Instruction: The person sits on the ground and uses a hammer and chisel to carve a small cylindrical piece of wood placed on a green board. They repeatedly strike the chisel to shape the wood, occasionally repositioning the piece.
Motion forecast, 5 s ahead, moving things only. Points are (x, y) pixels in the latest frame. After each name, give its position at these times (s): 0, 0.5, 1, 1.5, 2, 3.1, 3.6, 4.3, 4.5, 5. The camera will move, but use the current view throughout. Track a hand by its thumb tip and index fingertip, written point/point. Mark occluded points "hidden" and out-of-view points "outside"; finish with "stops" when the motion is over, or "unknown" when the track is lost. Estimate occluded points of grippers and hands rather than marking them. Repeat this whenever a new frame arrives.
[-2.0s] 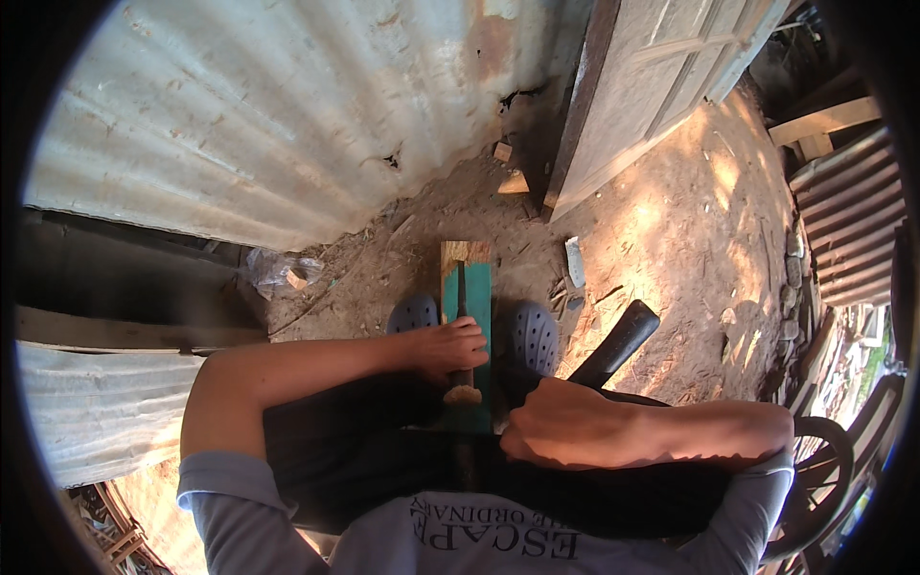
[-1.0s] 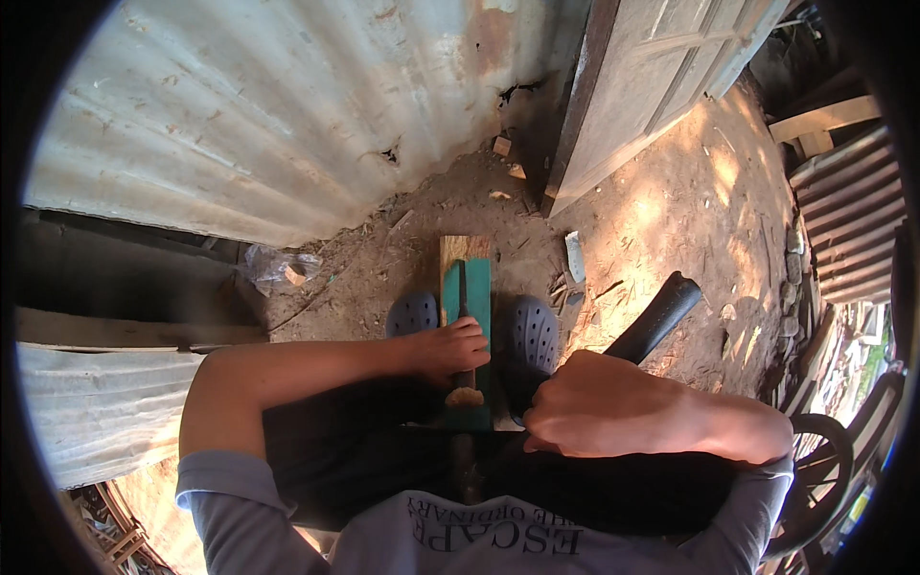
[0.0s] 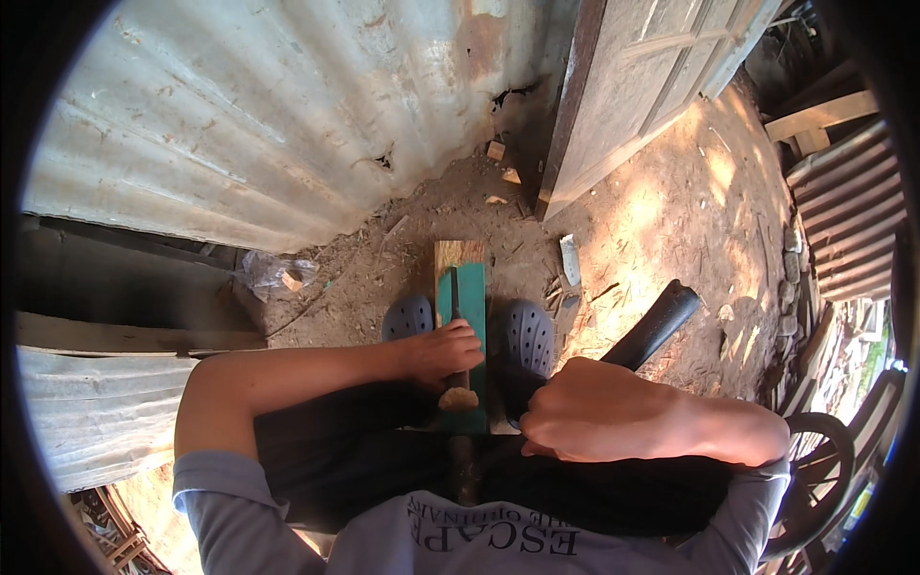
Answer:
ball-peen hammer with black grip: (621, 358) (631, 344) (625, 359) (625, 354) (614, 358) (619, 354) (608, 357) (595, 367) (596, 375) (591, 377)
right hand: (546, 440)/(567, 430) (555, 415)/(571, 410) (561, 426)/(574, 424) (540, 431)/(565, 418) (534, 436)/(560, 422) (536, 435)/(561, 418) (538, 436)/(558, 426) (527, 444)/(543, 433) (526, 445)/(544, 433) (516, 435)/(532, 430)

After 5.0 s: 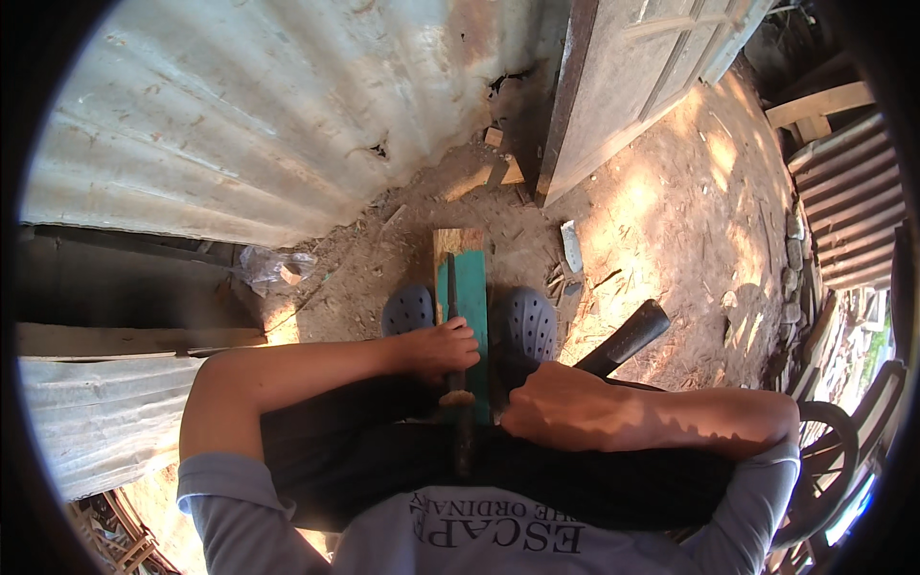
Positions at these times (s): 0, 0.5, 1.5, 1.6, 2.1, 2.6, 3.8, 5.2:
ball-peen hammer with black grip: (594, 365) (600, 357) (636, 203) (628, 215) (609, 249) (651, 249) (632, 289) (662, 302)
chisel with dark handle: (453, 312) (448, 298) (492, 252) (496, 253) (497, 252) (511, 248) (510, 257) (508, 270)
left hand: (441, 373)/(458, 363) (446, 359)/(457, 349) (560, 254)/(551, 230) (558, 263)/(553, 239) (568, 259)/(553, 235) (575, 250)/(562, 234) (560, 261)/(557, 251) (555, 290)/(559, 270)
right hand: (518, 427)/(534, 420) (541, 426)/(551, 420) (638, 211)/(639, 246) (634, 226)/(638, 259) (610, 263)/(616, 283) (648, 262)/(644, 274) (623, 306)/(632, 303) (640, 327)/(649, 322)

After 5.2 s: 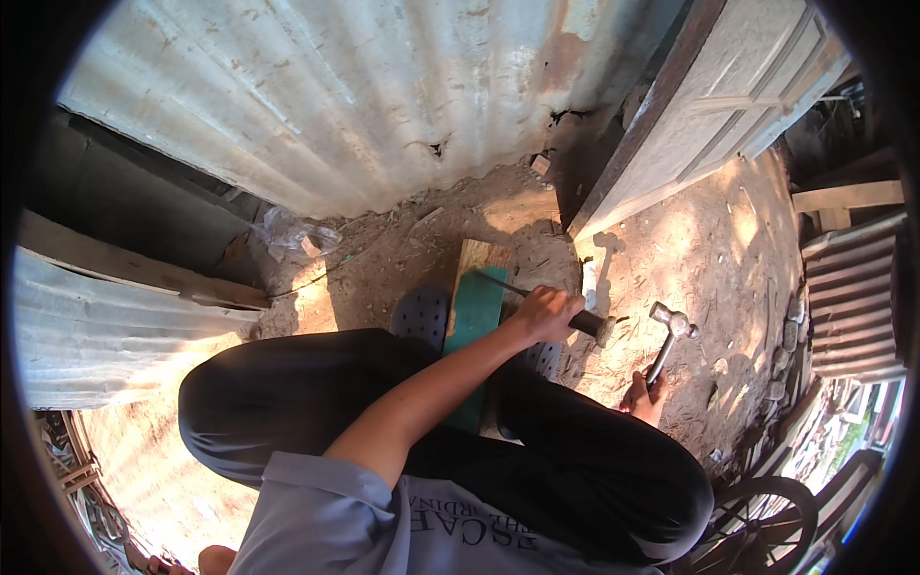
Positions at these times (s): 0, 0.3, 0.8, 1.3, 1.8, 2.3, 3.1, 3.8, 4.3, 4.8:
ball-peen hammer with black grip: (663, 355) (668, 361) (680, 365) (680, 365) (678, 364) (655, 345) (670, 355) (632, 358) stops
chisel with dark handle: (528, 295) (522, 292) (526, 293) (521, 289) (527, 286) (523, 281) (527, 284) (503, 302) (517, 311) (491, 292)
left hand: (566, 323)/(575, 305) (569, 314)/(566, 293) (568, 323)/(569, 302) (565, 315)/(566, 299) (579, 313)/(572, 292) (578, 302)/(574, 282) (578, 309)/(569, 293) (535, 342)/(535, 334) (548, 352)/(549, 344) (523, 332)/(523, 322)
right hand: (638, 374)/(647, 371) (642, 378)/(650, 375) (654, 377)/(659, 376) (653, 378)/(658, 380) (652, 378)/(656, 376) (654, 360)/(639, 368) (652, 364)/(639, 372) (613, 380)/(622, 377) (619, 378)/(615, 386) (608, 385)/(616, 382)

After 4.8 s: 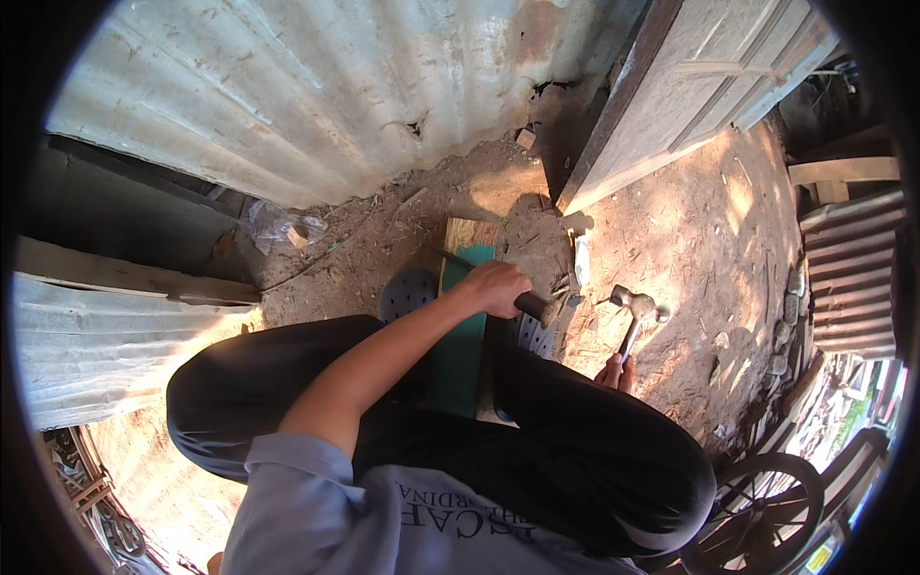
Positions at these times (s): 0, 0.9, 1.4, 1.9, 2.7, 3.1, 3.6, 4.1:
ball-peen hammer with black grip: (630, 338) (627, 336) (627, 336) (626, 338) (624, 336) (630, 316) (675, 296) (674, 299)
chisel with dark handle: (480, 272) (512, 296) (515, 304) (510, 297) (473, 273) (521, 281) (517, 259) (523, 253)
left hand: (515, 311)/(515, 300) (553, 337)/(553, 324) (553, 348)/(557, 338) (547, 344)/(552, 330) (508, 311)/(513, 295) (560, 318)/(564, 301) (570, 283)/(574, 257) (569, 253)/(579, 248)
right hand: (606, 362)/(614, 359) (613, 356)/(607, 358) (617, 353)/(608, 363) (617, 354)/(608, 366) (615, 355)/(607, 365) (616, 337)/(607, 348) (665, 312)/(656, 310) (664, 313)/(652, 312)

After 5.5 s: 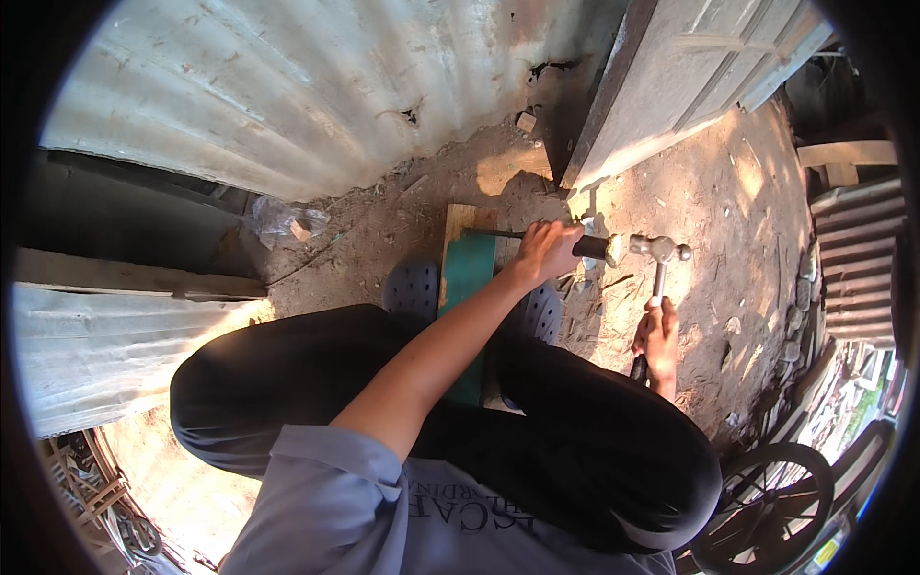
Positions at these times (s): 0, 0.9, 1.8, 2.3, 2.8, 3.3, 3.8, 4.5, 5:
ball-peen hammer with black grip: (658, 287) (655, 294) (665, 298) (661, 300) (646, 302) (645, 301) (677, 318) (647, 307) (668, 319)
left hand: (577, 258)/(575, 231) (570, 256)/(575, 233) (564, 262)/(571, 251) (572, 265)/(572, 248) (570, 265)/(569, 250) (567, 263)/(567, 248) (568, 275)/(568, 258) stops
right hand: (658, 298)/(648, 307) (651, 306)/(642, 314) (660, 313)/(650, 324) (659, 314)/(649, 327) (646, 315)/(638, 330) (648, 313)/(637, 323) (675, 327)/(660, 340) (644, 318)/(638, 333) (660, 328)/(651, 345)

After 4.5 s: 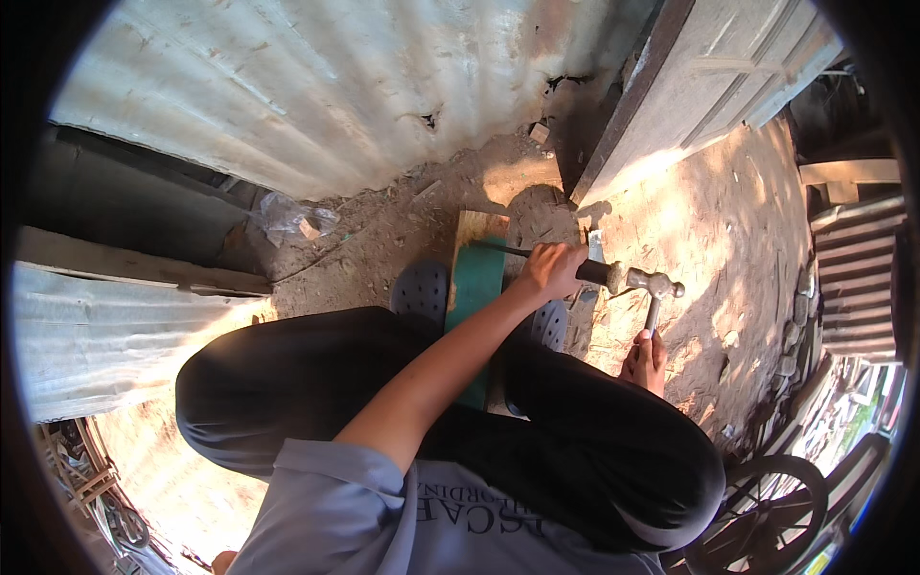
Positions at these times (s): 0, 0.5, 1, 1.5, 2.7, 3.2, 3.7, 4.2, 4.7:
ball-peen hammer with black grip: (651, 318) (671, 329) (672, 326) (651, 320) (642, 325) (649, 323) (655, 328) (667, 325) (670, 329)
right hand: (649, 328)/(642, 343) (664, 338)/(654, 355) (665, 339)/(656, 352) (647, 333)/(640, 344) (644, 337)/(635, 350) (654, 333)/(642, 346) (653, 340)/(640, 350) (660, 337)/(649, 349) (664, 339)/(653, 353)

